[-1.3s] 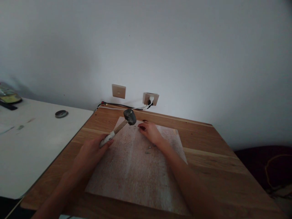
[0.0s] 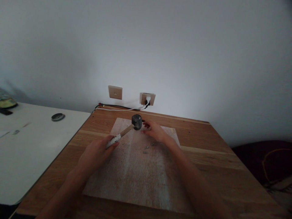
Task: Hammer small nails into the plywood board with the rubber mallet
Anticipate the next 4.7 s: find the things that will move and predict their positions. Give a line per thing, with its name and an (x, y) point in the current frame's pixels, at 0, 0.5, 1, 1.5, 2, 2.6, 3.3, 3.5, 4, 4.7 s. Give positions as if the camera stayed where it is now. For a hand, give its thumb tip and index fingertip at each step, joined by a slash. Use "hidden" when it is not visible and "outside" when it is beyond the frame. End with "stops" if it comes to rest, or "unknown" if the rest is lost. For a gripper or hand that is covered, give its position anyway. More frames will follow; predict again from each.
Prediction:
black rubber mallet with white handle: (124, 133) (123, 134) (121, 130) (128, 132) (130, 132) (125, 131) (127, 132) (130, 133) (136, 134) (133, 131)
left hand: (116, 143)/(116, 141) (116, 143)/(116, 140) (114, 141)/(114, 139) (120, 142)/(120, 140) (122, 142)/(121, 140) (118, 141)/(117, 138) (120, 142)/(120, 140) (123, 143)/(122, 141) (128, 143)/(127, 141) (126, 141)/(125, 141)
right hand: (143, 132)/(142, 126) (156, 145)/(153, 145) (142, 129)/(139, 129) (141, 131)/(141, 130) (157, 141)/(159, 143) (148, 131)/(144, 127) (148, 132)/(145, 130) (148, 131)/(146, 126) (154, 142)/(150, 139) (156, 131)/(152, 130)

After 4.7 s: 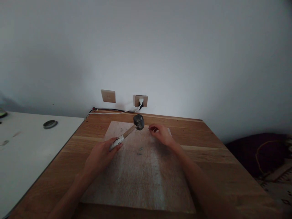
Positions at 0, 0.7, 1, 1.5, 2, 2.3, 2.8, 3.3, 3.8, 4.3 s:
black rubber mallet with white handle: (126, 134) (135, 134) (136, 135) (133, 133) (132, 134) (133, 134) (141, 135) stops
left hand: (120, 144)/(120, 144) (128, 143)/(127, 142) (128, 144)/(128, 143) (127, 143)/(126, 142) (126, 143)/(125, 142) (126, 143)/(126, 141) (134, 143)/(133, 142) stops
right hand: (151, 132)/(147, 131) (148, 136)/(148, 131) (154, 137)/(153, 137) (156, 139)/(155, 138) (155, 134)/(153, 135) (154, 133)/(151, 135) (153, 136)/(154, 132) (154, 144)/(152, 142) (157, 138)/(154, 137) (162, 136)/(157, 134)

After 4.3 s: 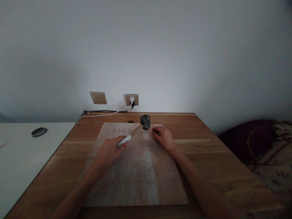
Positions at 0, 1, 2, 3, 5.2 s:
black rubber mallet with white handle: (133, 133) (148, 136) (156, 184) stops
square plywood board: (134, 161) (134, 161) (136, 162) (188, 153) (143, 162)
bunch of small nails: (132, 152) (132, 152) (132, 152) (132, 152) (139, 129)
left hand: (126, 142)/(127, 141) (134, 145)/(135, 143) (91, 184)/(103, 176) (172, 192)/(170, 173) (130, 121)/(130, 126)
right hand: (155, 133)/(151, 131) (160, 132)/(160, 124) (169, 185)/(164, 175) (229, 178)/(222, 166) (150, 128)/(148, 129)

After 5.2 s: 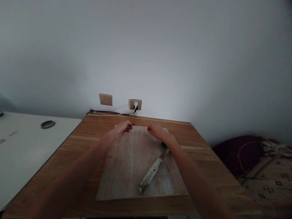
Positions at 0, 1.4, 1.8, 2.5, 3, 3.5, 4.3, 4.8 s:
black rubber mallet with white handle: (159, 161) (159, 161) (159, 161) (159, 161) (159, 161) (159, 161) (159, 161) (167, 173)
square plywood board: (141, 159) (141, 159) (141, 159) (141, 159) (142, 159) (109, 154) (130, 159) (139, 162)
bunch of small nails: (139, 132) (132, 134) (138, 141) (149, 152) (157, 151) stops
left hand: (132, 123)/(132, 128) (134, 125)/(134, 128) (148, 133)/(151, 137) (136, 180)/(142, 179) (118, 204)/(123, 192) (67, 198)/(79, 187) (117, 193)/(114, 179) (158, 197)/(159, 185)
right hand: (149, 131)/(147, 132) (132, 131)/(128, 131) (156, 135)/(145, 133) (148, 139)/(144, 138) (178, 173)/(176, 162) (142, 164)/(144, 154) (166, 174)/(163, 170) (163, 174)/(160, 167)

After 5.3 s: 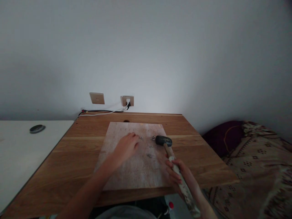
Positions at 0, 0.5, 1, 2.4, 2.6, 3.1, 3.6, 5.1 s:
black rubber mallet with white handle: (173, 162) (171, 158) (166, 155) (149, 131) (157, 133) (145, 134) (136, 132) (153, 130)
left hand: (137, 144)/(140, 143) (130, 130)/(131, 132) (121, 129)/(123, 131) (143, 142)/(146, 142) (149, 144)/(150, 147) (126, 129)/(128, 128) (125, 129)/(127, 129) (148, 149)/(149, 149)
right hand: (169, 158)/(167, 161) (168, 162)/(168, 157) (167, 162)/(167, 159) (155, 140)/(154, 143) (162, 141)/(161, 144) (150, 143)/(151, 147) (143, 142)/(143, 145) (160, 136)/(160, 141)

